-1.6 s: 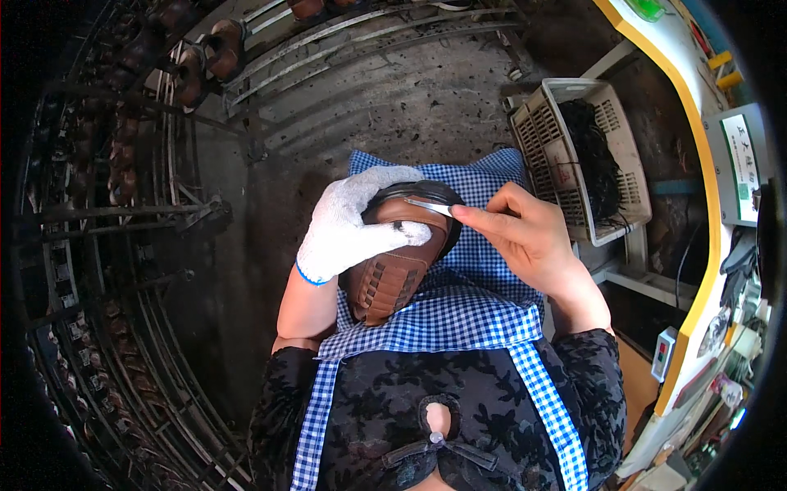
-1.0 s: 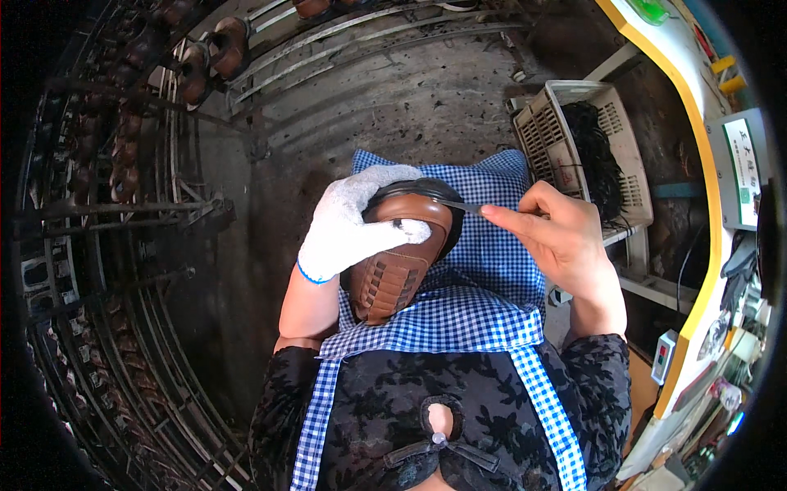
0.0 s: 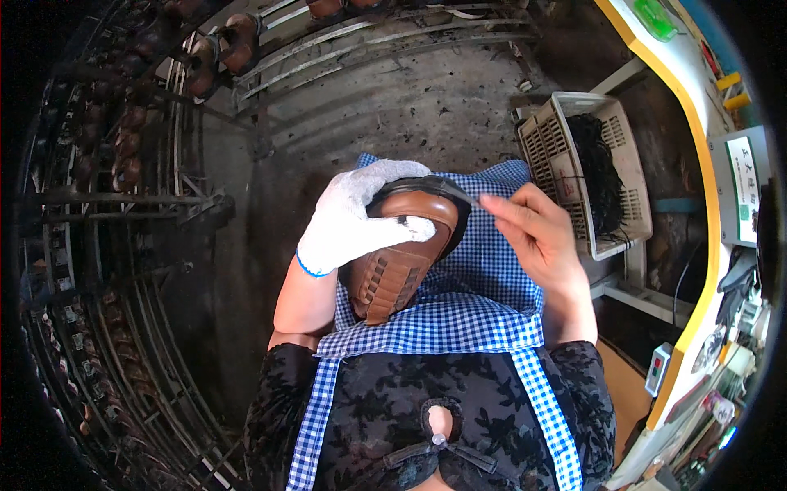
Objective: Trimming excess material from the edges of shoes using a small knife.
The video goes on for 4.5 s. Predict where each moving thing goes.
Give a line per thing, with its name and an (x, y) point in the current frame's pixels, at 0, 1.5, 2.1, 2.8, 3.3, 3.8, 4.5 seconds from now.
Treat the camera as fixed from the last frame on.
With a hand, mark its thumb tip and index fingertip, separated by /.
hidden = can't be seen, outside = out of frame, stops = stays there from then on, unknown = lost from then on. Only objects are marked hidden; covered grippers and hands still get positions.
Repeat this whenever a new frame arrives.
brown leather shoe: (403, 250) (376, 150) (392, 150) (389, 154) (400, 196) (378, 202) (377, 209)
small yellow-handled knife: (480, 203) (472, 197) (460, 161) (433, 94) (434, 163) (434, 226) (438, 222)
left hand: (427, 234)/(414, 177) (300, 106)/(309, 102) (310, 126)/(318, 119) (412, 195)/(403, 154) (400, 207)/(398, 181) (411, 248)/(423, 223) (402, 241)/(416, 221)
right hand: (495, 222)/(484, 195) (442, 220)/(460, 147) (479, 174)/(467, 151) (412, 143)/(421, 73) (466, 188)/(472, 166) (452, 216)/(446, 208) (452, 213)/(453, 197)

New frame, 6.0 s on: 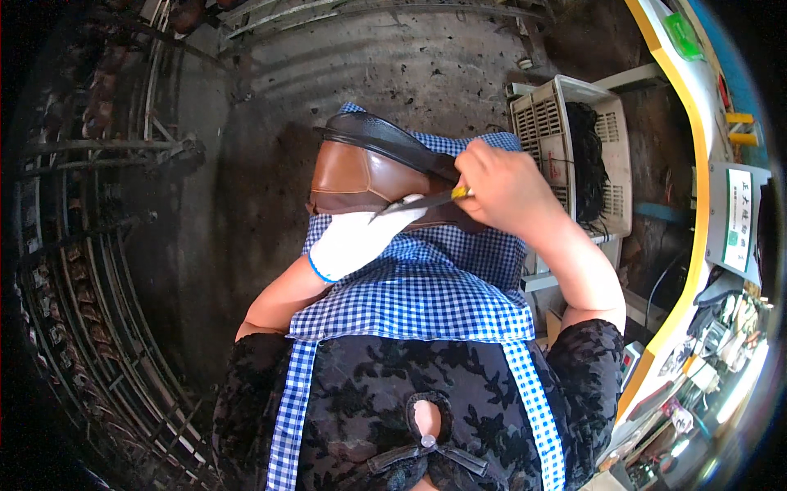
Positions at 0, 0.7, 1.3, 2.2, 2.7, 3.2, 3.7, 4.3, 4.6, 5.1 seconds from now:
brown leather shoe: (391, 172) (374, 187) stops
small yellow-handled knife: (448, 196) (422, 185) (402, 170) (402, 166) (418, 185) (415, 182) (413, 184) (421, 167) (418, 182) (417, 180)
left hand: (399, 219)/(419, 198) (362, 216)/(370, 188) (365, 190)/(363, 176) (370, 196)/(373, 183) (369, 184)/(372, 178) (372, 201)/(370, 184) (366, 203)/(372, 188) (366, 202)/(371, 182) (368, 200)/(369, 183) (368, 186)/(372, 176)
right hand: (465, 190)/(470, 173) (453, 205)/(427, 187) (405, 181)/(405, 165) (414, 177)/(402, 162) (448, 208)/(421, 183) (445, 208)/(421, 183) (440, 207)/(417, 184) (436, 183)/(424, 168) (438, 195)/(424, 179) (441, 197)/(422, 181)

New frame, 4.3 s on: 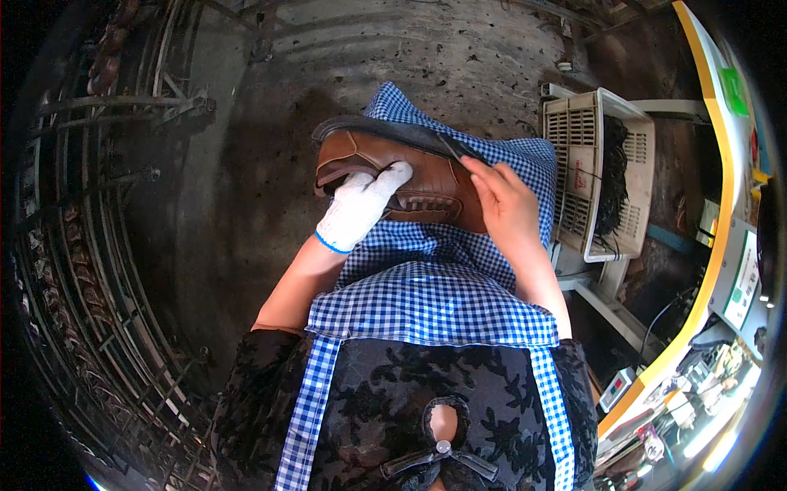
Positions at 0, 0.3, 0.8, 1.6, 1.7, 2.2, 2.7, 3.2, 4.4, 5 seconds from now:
brown leather shoe: (407, 176) (409, 174) (408, 176) (408, 178) (408, 178) (397, 168) (391, 170) (393, 188) (400, 186) (401, 189)
small yellow-handled knife: (462, 161) (458, 177) (458, 175) (459, 179) (454, 174) (505, 187) (487, 183) (435, 139) (435, 143) (417, 157)
left hand: (396, 188)/(405, 167) (398, 187)/(402, 168) (403, 172)/(406, 161) (403, 184)/(406, 167) (400, 180)/(406, 166) (404, 195)/(403, 177) (391, 194)/(385, 164) (385, 170)/(382, 157) (388, 169)/(390, 153) (392, 181)/(395, 167)
right hand: (476, 181)/(466, 163) (476, 195)/(465, 175) (480, 197)/(464, 178) (476, 198)/(464, 179) (473, 194)/(460, 176) (478, 195)/(490, 176) (469, 186)/(484, 162) (413, 158)/(415, 141) (419, 151)/(418, 143) (417, 165)/(420, 156)

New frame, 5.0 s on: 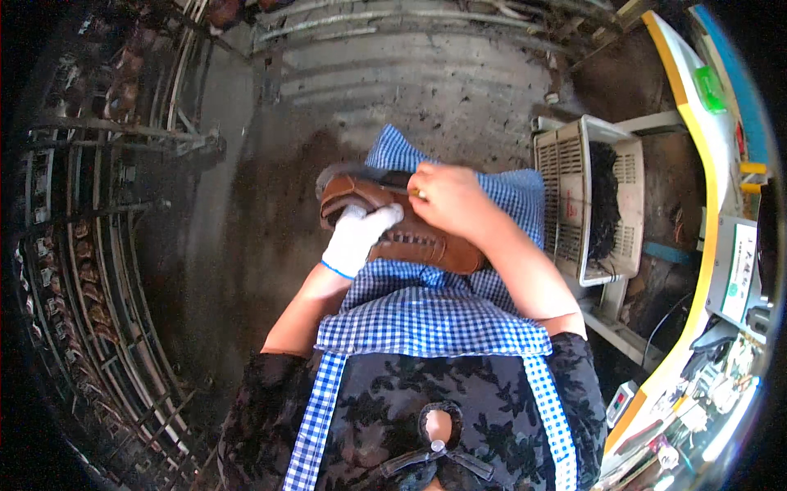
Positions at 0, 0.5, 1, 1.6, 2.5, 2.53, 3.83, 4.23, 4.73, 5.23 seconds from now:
brown leather shoe: (401, 222) (406, 225) (406, 218) (401, 222) (403, 226) (401, 227) (407, 197) (408, 202) (410, 199) (410, 196)
small yellow-handled knife: (414, 193) (400, 188) (444, 176) (441, 220) (729, 152) (724, 140) (530, 161) (524, 183) (450, 268) (445, 267)
flat metal strip tool: hidden hidden hidden hidden hidden hidden (466, 156) (446, 175) (417, 205) (417, 201)
left hand: (393, 214)/(396, 203) (397, 220)/(398, 216) (400, 219)/(402, 211) (398, 220)/(397, 199) (380, 207)/(384, 199) (378, 208)/(383, 200) (394, 187)/(403, 182) stops
right hand: (415, 200)/(417, 192) (413, 204)/(418, 194) (434, 186)/(439, 176) (456, 235)/(444, 219) (716, 128)/(712, 128) (715, 122)/(712, 123) (510, 153)/(498, 151) (489, 181)/(482, 168) (448, 254)/(431, 234) (447, 256)/(431, 233)

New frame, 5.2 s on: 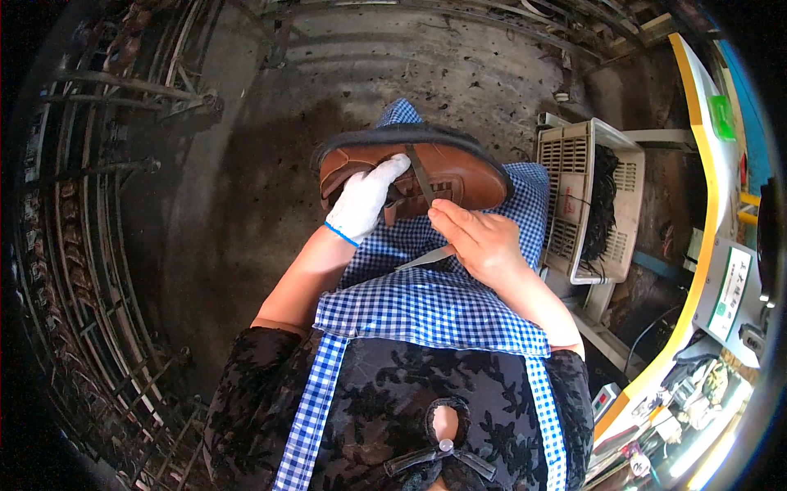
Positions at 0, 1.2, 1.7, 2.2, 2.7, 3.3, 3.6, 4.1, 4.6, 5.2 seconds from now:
brown leather shoe: (413, 173) (412, 179) (408, 182) (410, 184) (403, 191) (401, 191) (401, 191) (404, 185) stops
small yellow-handled knife: (445, 252) (723, 249) (746, 172) (453, 178) (446, 185) (444, 185) (447, 190) (450, 184) stops
flat metal strip tool: (422, 179) (728, 177) (733, 135) hidden hidden hidden hidden hidden hidden hidden
left hand: (400, 162)/(410, 159) (391, 165)/(396, 155) (391, 164)/(393, 155) (406, 174)/(410, 167) (407, 187)/(410, 175) (406, 196)/(411, 180) (406, 195)/(412, 178) (412, 184)/(416, 171) stops
right hand: (448, 240)/(434, 215) (728, 220)/(727, 211) (737, 152)/(742, 160) (471, 193)/(456, 178) (470, 206)/(448, 187) (472, 208)/(448, 187) (472, 211)/(451, 192) (475, 208)/(455, 187) (468, 197)/(451, 178) (468, 202)/(454, 184)

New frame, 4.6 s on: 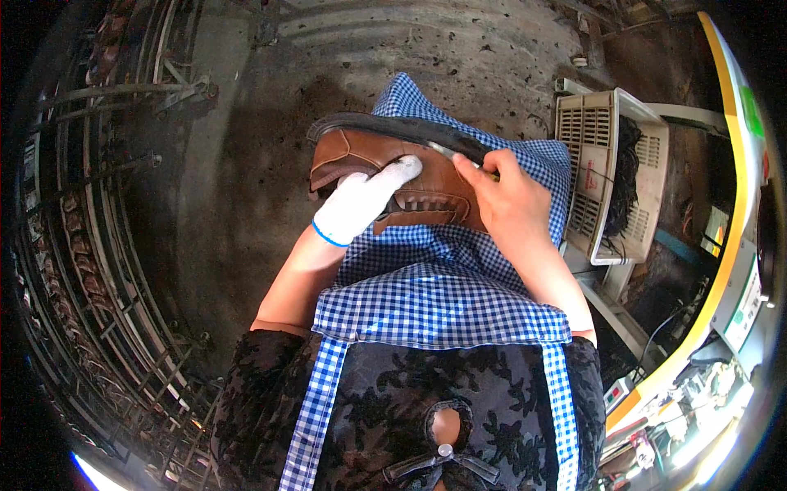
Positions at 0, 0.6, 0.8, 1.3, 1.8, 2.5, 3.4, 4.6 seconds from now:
brown leather shoe: (406, 172) (405, 171) (404, 173) (405, 171) (404, 171) (405, 169) (416, 166) (372, 158)
small yellow-handled knife: (459, 157) (459, 165) (462, 171) (453, 161) (450, 148) (443, 140) (484, 105) (488, 186)
right hand: (481, 181)/(461, 160) (482, 188)/(464, 168) (485, 191)/(467, 173) (477, 187)/(458, 166) (474, 175)/(460, 155) (439, 148)/(439, 133) (472, 113)/(482, 105) (472, 184)/(483, 166)

